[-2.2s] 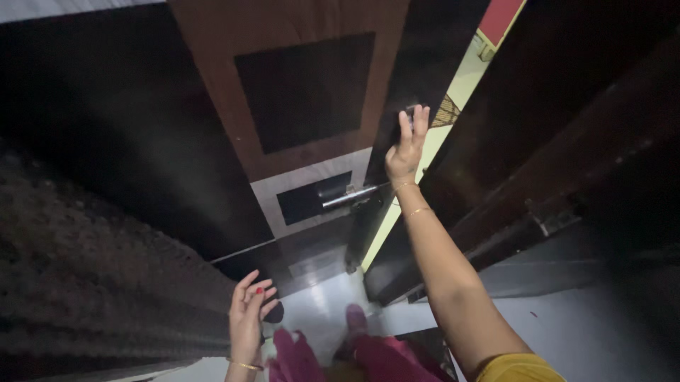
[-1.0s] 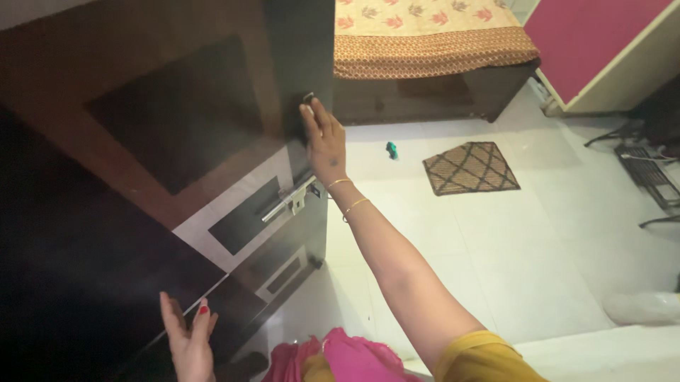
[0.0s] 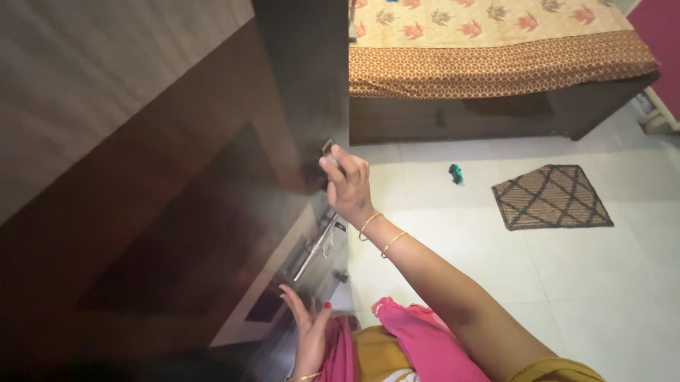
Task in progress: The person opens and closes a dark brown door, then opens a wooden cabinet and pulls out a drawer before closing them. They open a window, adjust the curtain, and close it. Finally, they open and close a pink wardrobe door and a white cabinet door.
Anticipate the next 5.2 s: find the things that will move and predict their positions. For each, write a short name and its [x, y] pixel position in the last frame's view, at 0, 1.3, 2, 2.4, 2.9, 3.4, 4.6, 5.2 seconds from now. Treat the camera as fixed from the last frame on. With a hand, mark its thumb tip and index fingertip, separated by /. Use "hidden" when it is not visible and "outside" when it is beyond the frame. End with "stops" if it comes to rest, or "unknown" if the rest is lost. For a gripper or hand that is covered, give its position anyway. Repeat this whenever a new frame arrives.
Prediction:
dark brown panelled door: [212, 218] [257, 214] [320, 186] [320, 186] [320, 186] [320, 186] hidden hidden
low wooden cabinet door with brick pattern: hidden [309, 187] [309, 187] [309, 187] [307, 223] [321, 174] outside outside
left hand: [328, 305]/[283, 285] [388, 185]/[336, 193] [402, 187]/[370, 191] [357, 169]/[337, 173] [331, 155]/[315, 162] [376, 176]/[371, 180] [383, 171]/[382, 171] [341, 165]/[338, 169]
right hand: [338, 176]/[325, 160] [385, 184]/[377, 180] [373, 187]/[375, 188] [328, 192]/[325, 186] [324, 196]/[326, 206] [340, 174]/[332, 166] [367, 171]/[359, 168] [345, 179]/[336, 177]

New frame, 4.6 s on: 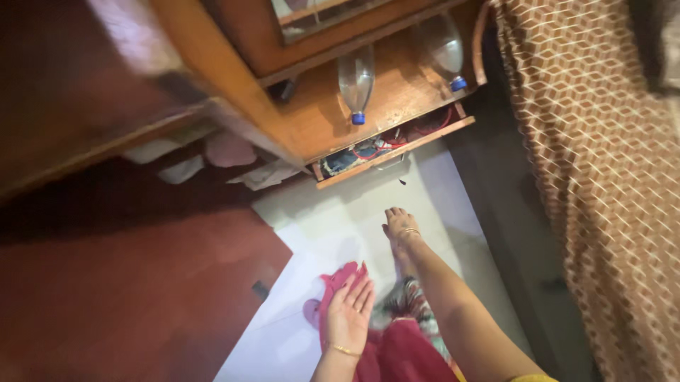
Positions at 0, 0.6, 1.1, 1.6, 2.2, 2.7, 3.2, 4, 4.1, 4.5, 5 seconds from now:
wooden drawer with denim and red cables: [391, 146] [391, 146] [396, 143] [389, 145] [389, 143] [389, 140] [389, 140] [389, 140] [389, 140] [390, 156] [400, 161]
wooden drawer with white cables: hidden hidden hidden hidden [390, 173] [391, 169] [392, 173] [397, 185] [398, 182] [396, 202] [396, 202]
left hand: [344, 285]/[355, 275] [386, 178]/[383, 172] [389, 170]/[382, 165] [387, 169]/[380, 160] [387, 172]/[381, 166] [389, 170]/[379, 172] [385, 190]/[380, 188] [396, 224]/[390, 213] [396, 226]/[386, 211] [352, 194]/[353, 189] [379, 218]/[380, 203]
right hand: [384, 227]/[387, 210] [381, 184]/[382, 169] [399, 175]/[392, 165] [395, 172]/[393, 162] [396, 183]/[391, 172] [379, 193]/[380, 186] [387, 198]/[386, 196] [394, 206]/[397, 205] [394, 180]/[399, 168] [397, 178]/[393, 168] [416, 208]/[416, 207]

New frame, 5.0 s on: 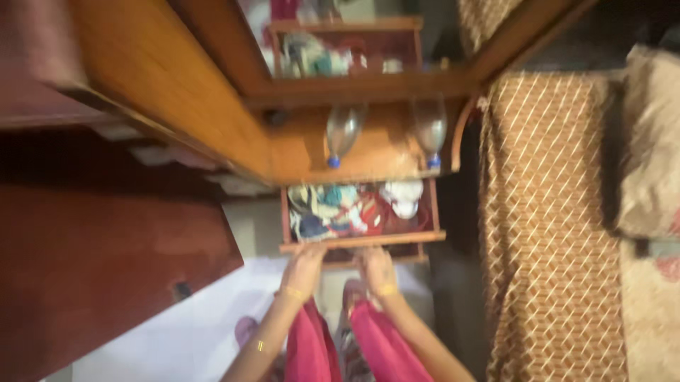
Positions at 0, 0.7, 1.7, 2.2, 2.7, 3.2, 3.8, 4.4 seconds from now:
wooden drawer with denim and red cables: [361, 212] [345, 202] stops
large mirrored cabinet door: [372, 42] [372, 42] outside hidden hidden hidden hidden hidden
left hand: [316, 260]/[323, 246] [58, 381]/[31, 360] unknown

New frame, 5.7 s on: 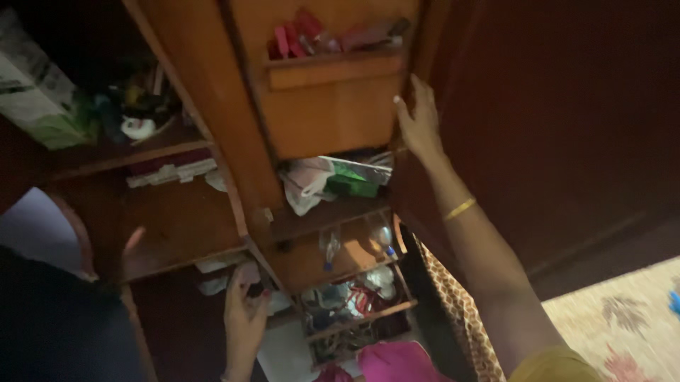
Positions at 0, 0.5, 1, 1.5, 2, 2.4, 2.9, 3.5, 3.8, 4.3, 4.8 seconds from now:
wooden door with cosmetics rack: [331, 69] [338, 59] [343, 97] [252, 143] [224, 157] [282, 299] [282, 299] [282, 299] [282, 299] hidden hidden
left hand: [266, 289]/[239, 268] [288, 268]/[265, 249] [285, 273]/[259, 251] [239, 328]/[214, 299] [234, 364]/[217, 335] outside/[281, 352] outside outside outside [528, 319]/[534, 298] [546, 206]/[543, 193]
right hand: [400, 99]/[415, 75] [388, 74]/[409, 57] [380, 175]/[416, 147] [261, 251]/[273, 224] [238, 268]/[250, 242] outside/[309, 367] outside outside outside [567, 379]/[564, 374] [591, 248]/[582, 248]

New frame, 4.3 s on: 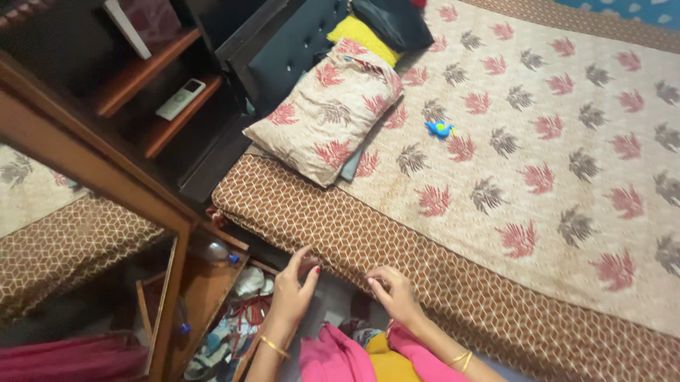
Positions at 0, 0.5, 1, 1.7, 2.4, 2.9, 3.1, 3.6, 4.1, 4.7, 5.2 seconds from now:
dark padded headboard flap: [297, 48] [297, 48] [297, 48] [295, 32] [321, 17] [315, 11] [314, 19] [314, 19] hidden hidden hidden
left hand: [316, 268]/[310, 245] [279, 148]/[272, 137] [259, 69]/[249, 64] [245, 59]/[235, 42] [280, 74]/[275, 63] [280, 83]/[259, 64] [294, 93]/[275, 74] [377, 185]/[384, 183] [409, 238]/[421, 222] [509, 377]/[533, 370] outside
right hand: [373, 281]/[371, 277] [328, 161]/[326, 163] [307, 115]/[305, 116] [324, 126]/[322, 129] [320, 136]/[319, 138] [333, 147]/[333, 148] [337, 150]/[338, 151] [364, 176]/[366, 179] [412, 236]/[413, 237] outside outside

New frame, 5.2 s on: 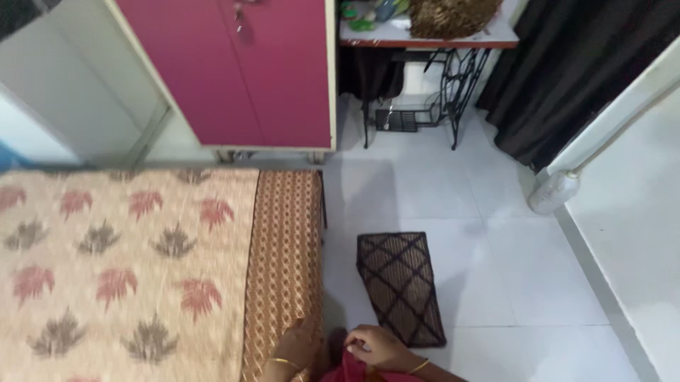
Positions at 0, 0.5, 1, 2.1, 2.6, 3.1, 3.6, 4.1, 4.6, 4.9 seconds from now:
dark brown dotted curtain: [370, 69] [370, 69] [370, 69] [370, 69] [370, 69] outside outside outside outside outside
left hand: [321, 334]/[316, 318] [291, 250]/[286, 231] [319, 181]/[315, 167] [398, 5]/outside outside outside outside outside outside outside
right hand: [349, 351]/[349, 346] [323, 244]/[322, 247] [345, 164]/[345, 169] [421, 56]/[420, 55] outside outside outside outside outside outside

